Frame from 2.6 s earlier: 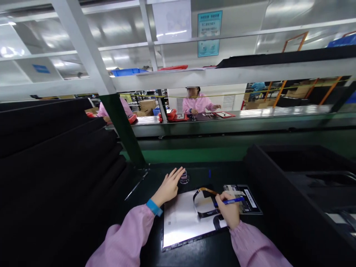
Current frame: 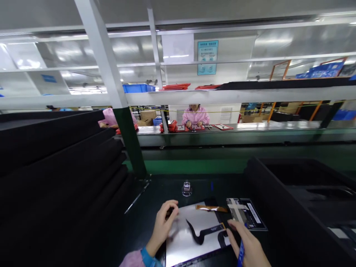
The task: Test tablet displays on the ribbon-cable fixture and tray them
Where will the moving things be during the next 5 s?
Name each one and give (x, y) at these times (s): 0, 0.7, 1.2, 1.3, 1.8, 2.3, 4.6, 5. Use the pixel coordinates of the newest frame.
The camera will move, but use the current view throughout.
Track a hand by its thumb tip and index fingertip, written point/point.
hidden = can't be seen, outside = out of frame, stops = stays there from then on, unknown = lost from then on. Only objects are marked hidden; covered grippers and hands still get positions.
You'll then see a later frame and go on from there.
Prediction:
tablet display panel with silver back: (196, 234) (194, 230) (185, 215) (181, 195) (191, 153) (191, 158) (163, 157) (163, 157)
tablet display panel with silver back: (320, 197) (320, 197) (320, 197) (320, 197) (320, 197) (320, 197) (161, 201) (165, 210)
blue marker pen: (242, 251) (244, 238) (246, 228) (256, 202) (213, 151) (209, 151) (202, 182) (213, 206)
left hand: (178, 206)/(179, 208) (175, 207)/(178, 196) (143, 196)/(151, 189) (139, 194)/(147, 190) (149, 194)/(155, 193) (154, 197)/(159, 196) (132, 204)/(134, 203) unknown

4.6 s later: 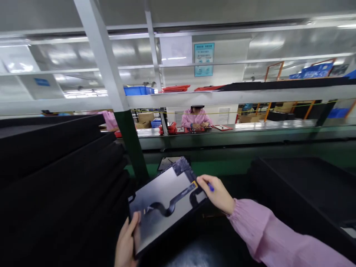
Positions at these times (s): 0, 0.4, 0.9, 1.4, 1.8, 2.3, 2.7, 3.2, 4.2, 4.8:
tablet display panel with silver back: (166, 206) (171, 216) (177, 230) (183, 243) (191, 242) (192, 240) (192, 239) (193, 238) (190, 239) (190, 239)
blue marker pen: (210, 186) (220, 210) (220, 210) (238, 210) (236, 210) (231, 208) (231, 206) (236, 220) (233, 229) (232, 229)
orange ribbon cable: (212, 215) (212, 215) (212, 215) (223, 207) (223, 213) (218, 210) (221, 205) (226, 206) (224, 215) (225, 214)
right hand: (194, 176)/(198, 189) (212, 201)/(207, 200) (210, 200)/(209, 205) (216, 202)/(218, 208) (214, 213)/(223, 214) (211, 207)/(217, 211) (213, 201)/(219, 206) (215, 211)/(216, 213) (210, 216)/(216, 228) (210, 216)/(215, 227)

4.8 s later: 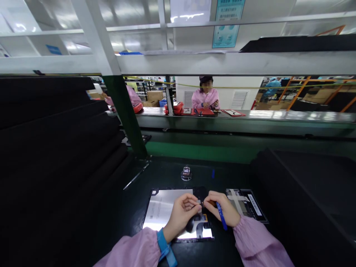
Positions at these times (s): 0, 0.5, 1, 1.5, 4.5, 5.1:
blue marker pen: (221, 216) (219, 218) (219, 219) (220, 218) (248, 204) (248, 205)
orange ribbon cable: (212, 204) (212, 204) hidden hidden (224, 204) (224, 204)
right hand: (200, 200)/(203, 210) (198, 200)/(202, 211) (201, 201)/(203, 211) (204, 208)/(205, 213) (239, 193)/(235, 195) (242, 196)/(237, 198)

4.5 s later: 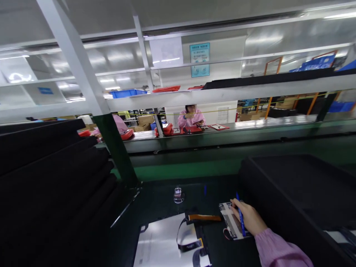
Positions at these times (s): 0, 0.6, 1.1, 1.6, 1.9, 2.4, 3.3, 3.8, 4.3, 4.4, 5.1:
tablet display panel with silver back: hidden hidden (170, 224) (171, 219) (174, 214) (173, 212) (175, 210) (178, 225) (187, 211) (187, 209) (176, 207)
blue marker pen: (240, 215) (240, 216) (241, 217) (241, 213) (222, 219) (205, 219) (208, 218) (218, 218) (224, 215) (227, 215) (222, 232)
clear protective film: hidden hidden hidden hidden hidden hidden hidden hidden (181, 212) (186, 210) (188, 225)
right hand: (231, 205)/(228, 208) (233, 207)/(230, 210) (234, 207)/(233, 212) (230, 200)/(231, 206) (209, 203)/(206, 194) (200, 215)/(202, 195) (201, 210)/(203, 188) (206, 205)/(217, 215) (214, 200)/(223, 212) (216, 201)/(225, 212) (211, 223)/(210, 232)

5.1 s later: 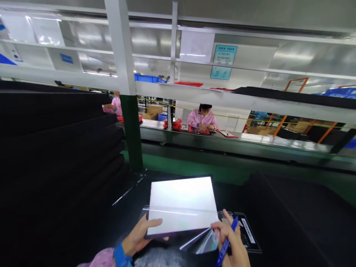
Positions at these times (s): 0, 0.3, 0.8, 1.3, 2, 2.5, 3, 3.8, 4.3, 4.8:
tablet display panel with silver back: (182, 205) (181, 203) (181, 205) (184, 208) (188, 212) (188, 213) (181, 212) (178, 203) (178, 205) (174, 206)
blue marker pen: (227, 243) (226, 232) (223, 214) (227, 220) (233, 225) (242, 228) (186, 209) (224, 219) (227, 227) (240, 235)
clear protective film: (192, 226) (189, 216) (184, 199) (184, 201) (187, 185) (184, 195) (182, 210) hidden hidden hidden
left hand: (166, 219)/(168, 210) (165, 218)/(169, 200) (156, 209)/(166, 207) (146, 193)/(172, 199) (155, 205)/(161, 206) (155, 202)/(166, 201) (153, 199)/(166, 200) (148, 201)/(157, 197) (148, 197)/(156, 200) (150, 207)/(154, 204)

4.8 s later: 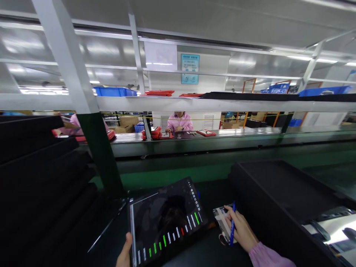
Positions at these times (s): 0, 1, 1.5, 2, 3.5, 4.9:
tablet display panel with silver back: (166, 221) (163, 239) (169, 245) (175, 250) outside hidden
blue marker pen: (233, 225) (227, 227) (229, 232) (232, 236) (227, 242) (230, 254)
orange ribbon cable: hidden hidden (202, 224) (202, 224) (202, 226) (209, 233)
right hand: (227, 216)/(220, 212) (217, 249)/(225, 234) unknown

